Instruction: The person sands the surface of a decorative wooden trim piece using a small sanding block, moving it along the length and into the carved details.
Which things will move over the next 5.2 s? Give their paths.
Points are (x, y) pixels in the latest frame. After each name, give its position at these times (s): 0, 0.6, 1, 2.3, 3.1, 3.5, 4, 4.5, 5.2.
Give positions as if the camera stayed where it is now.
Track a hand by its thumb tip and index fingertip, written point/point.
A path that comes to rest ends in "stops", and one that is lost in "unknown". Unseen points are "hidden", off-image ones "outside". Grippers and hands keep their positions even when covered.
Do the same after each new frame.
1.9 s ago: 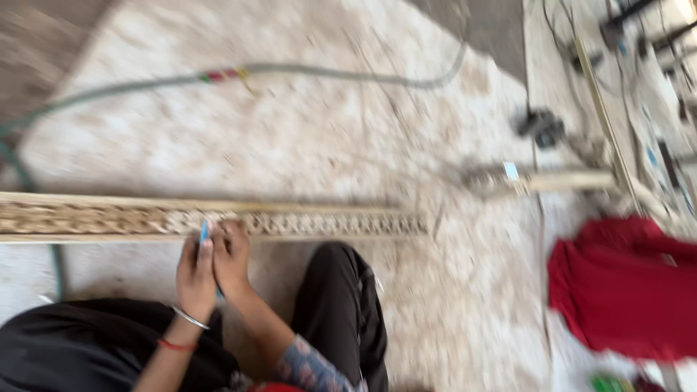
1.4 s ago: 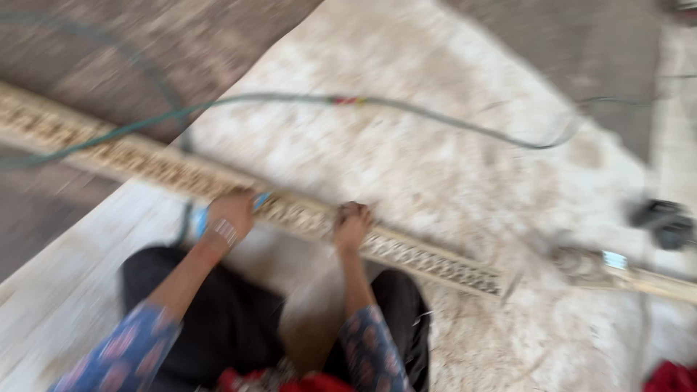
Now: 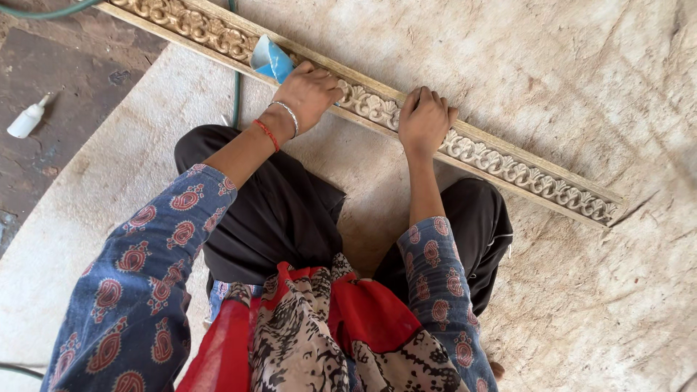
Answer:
blue folded sandpaper: (272, 61) (272, 53) (269, 50) (256, 49) (269, 93) (270, 97) (267, 89) (258, 62) (270, 42)
left hand: (325, 97)/(332, 97) (317, 92)/(329, 90) (317, 92)/(324, 93) (313, 90)/(317, 89) (333, 81)/(327, 74) (331, 82)/(324, 72) (326, 83)/(324, 75) (322, 75)/(324, 76) (325, 75)/(333, 77)

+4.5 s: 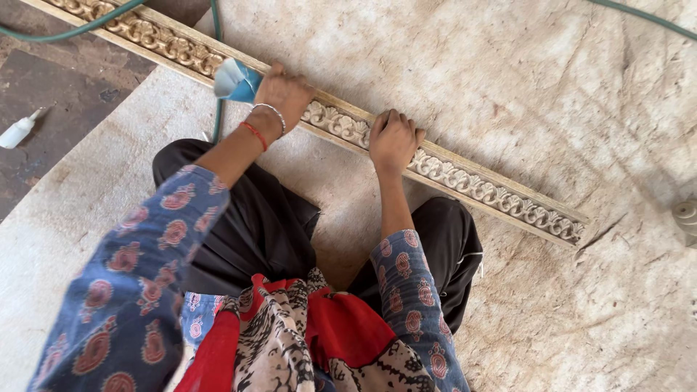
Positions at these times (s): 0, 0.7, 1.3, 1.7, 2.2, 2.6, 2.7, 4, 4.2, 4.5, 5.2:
blue folded sandpaper: (240, 83) (251, 64) (234, 88) (243, 90) (237, 104) (238, 101) (243, 95) (243, 103) (236, 114) (349, 152) (366, 94)
left hand: (300, 95)/(303, 97) (302, 95)/(311, 97) (293, 92)/(302, 93) (306, 94)/(310, 91) (300, 97)/(305, 93) (299, 96)/(309, 94) (304, 95)/(311, 96) (299, 98)/(305, 93) (304, 100)/(306, 99) (359, 105)/(356, 105) (247, 37)/(234, 33)
right hand: (386, 114)/(386, 124) (388, 115)/(388, 125) (390, 115)/(389, 127) (390, 113)/(389, 126) (391, 112)/(388, 125) (390, 114)/(389, 124) (389, 114)/(389, 123) (390, 116)/(389, 126) (392, 117)/(391, 126) (361, 120)/(359, 115) (317, 99)/(318, 94)

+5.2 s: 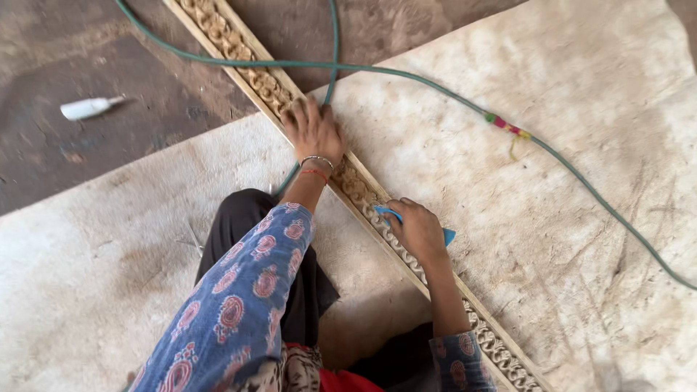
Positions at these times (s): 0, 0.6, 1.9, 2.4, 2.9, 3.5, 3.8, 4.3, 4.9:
blue folded sandpaper: (433, 231) (433, 218) (438, 219) (406, 244) (399, 244) (401, 243) (402, 251) (385, 251) (386, 247)
right hand: (386, 215)/(388, 208) (380, 205)/(386, 203) (379, 201)/(384, 200) (377, 218)/(382, 222) (368, 214)/(374, 218) (370, 216)/(377, 219) (373, 217)/(377, 219) (378, 213)/(382, 222) (376, 209)/(380, 216)

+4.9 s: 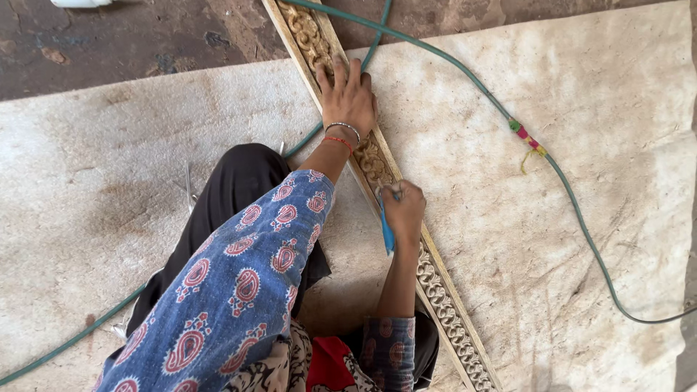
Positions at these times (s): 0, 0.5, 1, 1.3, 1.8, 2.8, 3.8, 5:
blue folded sandpaper: (387, 229) (394, 231) (415, 221) (381, 233) (383, 233) (399, 231) (398, 231) (393, 233)

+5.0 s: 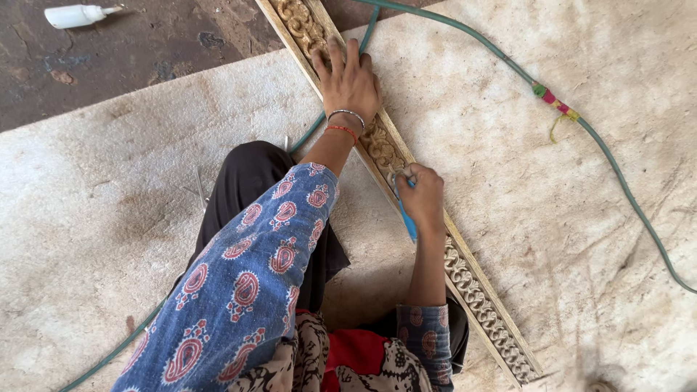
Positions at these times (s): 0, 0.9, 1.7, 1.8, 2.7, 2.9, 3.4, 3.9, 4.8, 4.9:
blue folded sandpaper: (407, 218) (441, 218) (437, 225) (434, 220) (467, 178) (466, 180) (462, 192) (460, 200) (449, 201) (453, 202)
right hand: (399, 176)/(402, 185) (393, 182)/(397, 181) (397, 183)/(399, 188) (396, 179)/(400, 183) (406, 172)/(402, 167) stops

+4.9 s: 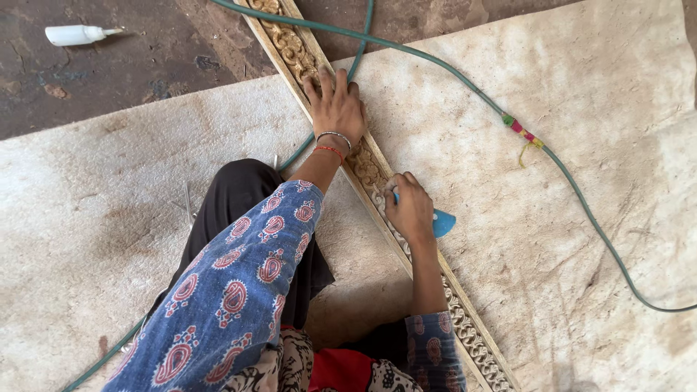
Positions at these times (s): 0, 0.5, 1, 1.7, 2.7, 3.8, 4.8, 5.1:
blue folded sandpaper: (439, 222) (432, 229) (426, 234) (431, 258) (448, 216) (418, 224) (412, 221) (414, 233)
right hand: (391, 194)/(390, 193) (388, 194)/(388, 194) (390, 190)/(386, 191) (399, 213)/(395, 206) (400, 197)/(393, 188) (388, 193)/(386, 188) (382, 183)/(380, 179) (386, 213)/(384, 196)

